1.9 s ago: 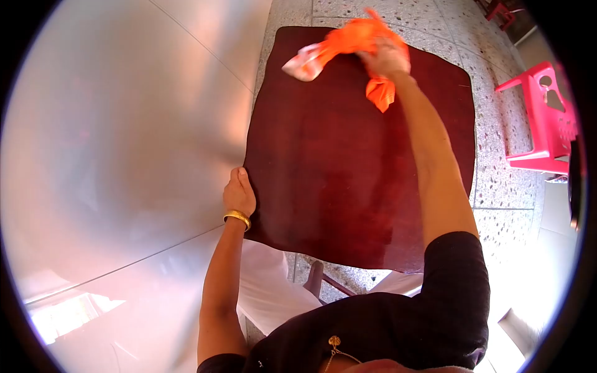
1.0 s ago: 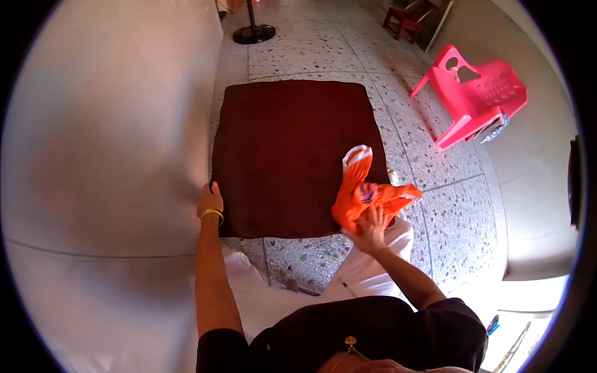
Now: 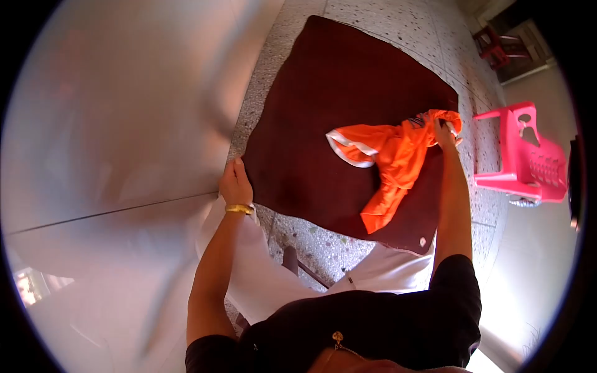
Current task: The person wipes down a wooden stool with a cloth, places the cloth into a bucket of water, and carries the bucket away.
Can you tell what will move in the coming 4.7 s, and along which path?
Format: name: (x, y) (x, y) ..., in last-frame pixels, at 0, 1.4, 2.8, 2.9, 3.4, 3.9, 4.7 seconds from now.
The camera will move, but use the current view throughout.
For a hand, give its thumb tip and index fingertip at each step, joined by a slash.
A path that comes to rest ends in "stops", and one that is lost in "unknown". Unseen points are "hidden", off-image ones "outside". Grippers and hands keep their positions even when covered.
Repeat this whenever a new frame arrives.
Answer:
orange cloth: (396, 154) (314, 186) (351, 207) (390, 222) (421, 225) (409, 219) (427, 172)
left hand: (238, 159)/(242, 158) (255, 149)/(234, 139) (263, 143)/(243, 142) (264, 140)/(243, 140) (264, 141)/(241, 138) (249, 128)/(232, 128) (260, 117)/(234, 103)
right hand: (434, 118)/(442, 119) (275, 226)/(265, 215) (365, 232)/(360, 225) (397, 243)/(395, 235) (436, 216)/(435, 211) (429, 207)/(428, 207) (428, 166)/(444, 150)

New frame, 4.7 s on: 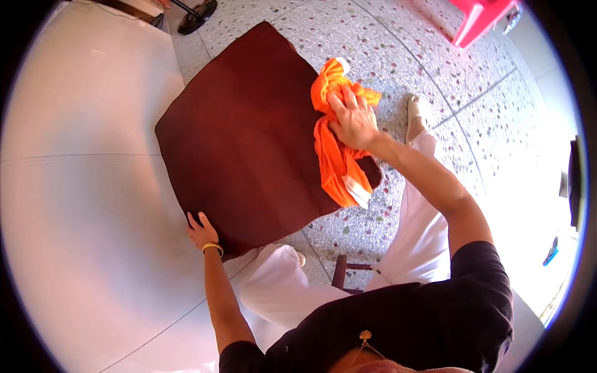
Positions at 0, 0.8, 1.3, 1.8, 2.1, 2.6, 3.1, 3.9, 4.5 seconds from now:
orange cloth: (338, 131) (176, 145) (181, 135) (260, 89) (225, 194) (326, 178) (269, 150) (233, 95) (251, 218)
left hand: (200, 213)/(188, 215) (201, 211)/(188, 211) (200, 210)/(188, 210) (199, 210)/(188, 210) (206, 214)/(192, 210) (197, 238)/(197, 237) (198, 239)/(204, 239) (198, 242)/(201, 239) (198, 243)/(198, 240)
right hand: (334, 124)/(332, 94) (177, 173)/(164, 166) (177, 109)/(175, 104) (271, 101)/(268, 91) (237, 222)/(231, 211) (357, 189)/(341, 182) (278, 111)/(274, 103) (227, 101)/(235, 85) (272, 218)/(263, 210)

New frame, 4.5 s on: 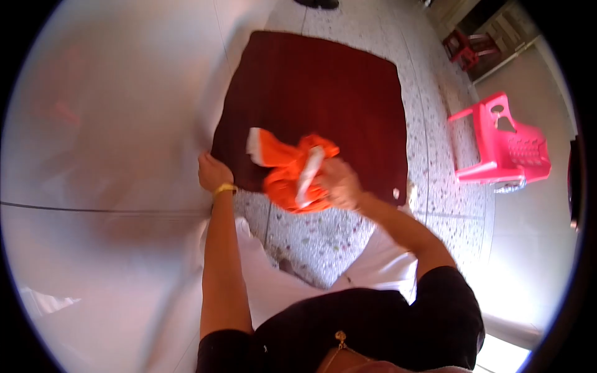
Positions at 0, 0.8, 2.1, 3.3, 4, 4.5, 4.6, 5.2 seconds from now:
orange cloth: (297, 173) (321, 200) (386, 128) (367, 58) (365, 180) (365, 70) (339, 55) (230, 129)
left hand: (208, 154)/(206, 151) (209, 154)/(207, 152) (208, 154)/(207, 153) (207, 154)/(209, 152) (208, 156)/(208, 154) (208, 154)/(209, 151) (208, 155)/(209, 151) (204, 153)/(193, 151)
right hand: (319, 186)/(316, 174) (350, 211)/(346, 205) (414, 157)/(403, 117) (372, 56)/(383, 58) (360, 214)/(381, 181) (360, 67)/(383, 61) (332, 53)/(353, 44) (230, 146)/(231, 126)

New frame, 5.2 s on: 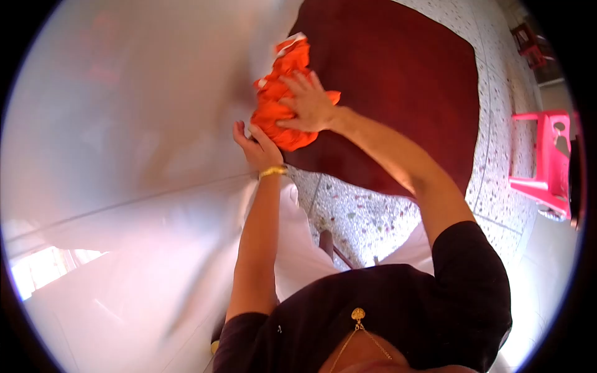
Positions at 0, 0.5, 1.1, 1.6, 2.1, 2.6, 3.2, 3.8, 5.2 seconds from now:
orange cloth: (285, 98) (409, 179) (369, 178) (413, 196) (461, 199) hidden hidden (501, 17) hidden
left hand: (252, 126)/(240, 121) (334, 157)/(301, 126) (328, 147)/(306, 125) (306, 148)/(295, 126) (423, 196)/(405, 168) unknown
right hand: (284, 118)/(286, 94) (428, 207)/(434, 190) (348, 216)/(356, 184) (437, 219)/(430, 212) (476, 203)/(476, 189) unknown

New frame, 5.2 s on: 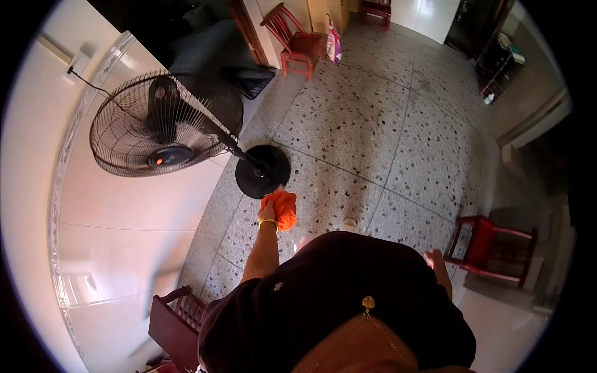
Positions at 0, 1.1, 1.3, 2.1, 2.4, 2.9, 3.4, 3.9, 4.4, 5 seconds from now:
orange cloth: (281, 209) (258, 79) (243, 84) (187, 80) (178, 80) (163, 72) (175, 48) (210, 8) (225, 0) outside
left hand: (271, 198)/(265, 206) (245, 69)/(246, 77) (229, 73)/(229, 81) (176, 71)/(179, 74) (169, 71)/(172, 74) (163, 61)/(166, 64) (176, 39)/(178, 42) (205, 5)/(207, 7) outside outside
right hand: (424, 252)/(426, 254) (373, 82)/(378, 84) (336, 53)/(339, 54) (233, 38)/(236, 39) (241, 39)/(245, 39) (219, 29)/(223, 29) (235, 11)/(239, 12) outside outside outside

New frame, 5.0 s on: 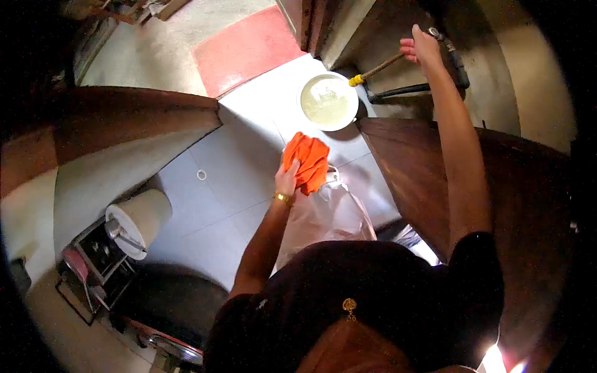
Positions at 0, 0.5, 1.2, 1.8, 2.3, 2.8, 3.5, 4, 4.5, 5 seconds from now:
orange cloth: (307, 162) (333, 106) (327, 97) (327, 97) (330, 96) (327, 119) (339, 201) (387, 274) (428, 296) (437, 290)
white plastic bucket: (328, 102) (328, 102) (329, 104) (329, 100) (332, 101) (333, 122) (348, 207) (393, 273) (422, 298) (433, 290)
left hand: (296, 159)/(297, 156) (338, 103)/(338, 106) (299, 84)/(295, 90) (322, 120)/(315, 104) (327, 123)/(324, 117) (339, 133)/(335, 127) (362, 218)/(359, 208) (415, 292)/(411, 281) (451, 321)/(455, 316) (499, 342)/(503, 342)
right hand: (413, 28)/(403, 38) (348, 184)/(350, 189) (359, 206)/(360, 211) (362, 211)/(361, 218) (366, 235)/(365, 238) (308, 284)/(308, 287) (276, 306)/(267, 305) (411, 289)/(403, 280) (434, 308)/(431, 308) (447, 295)/(444, 297)

